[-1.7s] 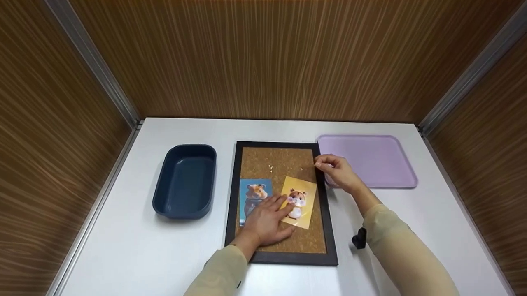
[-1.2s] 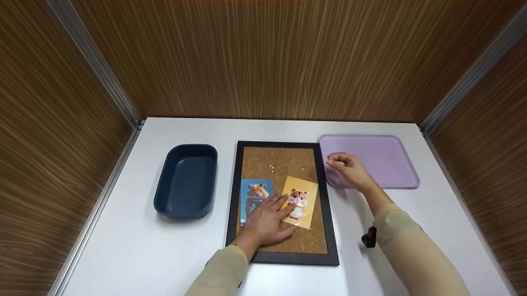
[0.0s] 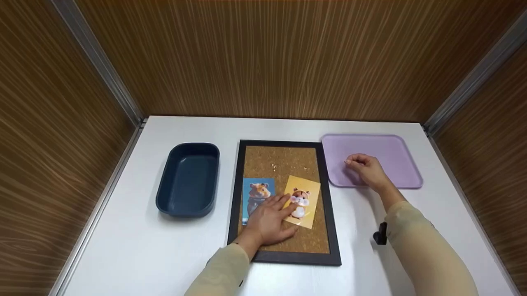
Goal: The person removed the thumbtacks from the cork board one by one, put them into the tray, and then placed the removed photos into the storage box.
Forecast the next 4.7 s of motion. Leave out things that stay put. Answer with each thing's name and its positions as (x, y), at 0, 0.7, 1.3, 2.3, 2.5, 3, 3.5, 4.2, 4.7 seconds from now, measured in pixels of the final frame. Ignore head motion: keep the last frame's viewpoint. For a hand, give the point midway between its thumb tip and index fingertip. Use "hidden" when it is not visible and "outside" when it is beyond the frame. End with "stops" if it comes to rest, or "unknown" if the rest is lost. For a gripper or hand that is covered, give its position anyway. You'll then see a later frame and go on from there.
small metal thumbtack: (346, 162) (342, 169) (339, 173) stops
right hand: (351, 160) (347, 166) (346, 169) (345, 168) (345, 167) (348, 162) (352, 159) (340, 160) (332, 165)

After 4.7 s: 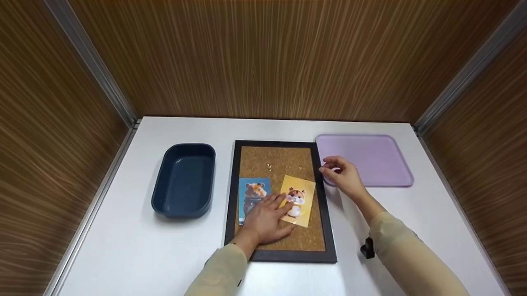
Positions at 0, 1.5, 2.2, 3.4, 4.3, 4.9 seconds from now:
right hand: (327, 164) (311, 180) stops

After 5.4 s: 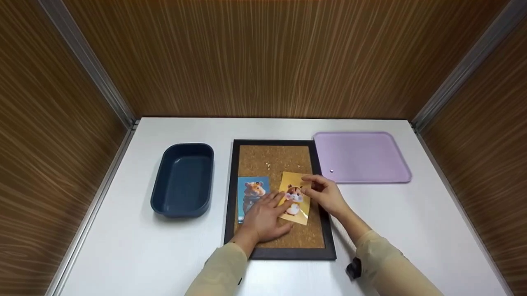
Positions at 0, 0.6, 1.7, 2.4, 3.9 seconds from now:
yellow hamster photo: (294, 198) (294, 198) (294, 198) (296, 195) (308, 185)
right hand: (307, 183) (307, 188) (307, 189) (310, 187) (323, 176)

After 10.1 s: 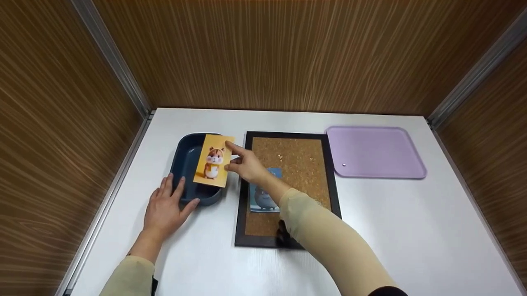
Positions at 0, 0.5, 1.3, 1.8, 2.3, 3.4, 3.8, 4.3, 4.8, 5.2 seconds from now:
yellow hamster photo: (213, 160) (212, 163) (206, 163) (203, 164) (201, 165) (199, 166) (199, 166) (199, 171) stops
right hand: (230, 152) (227, 156) (221, 154) (218, 155) (216, 156) (210, 160) (211, 160) (215, 155) (236, 143) (260, 138)

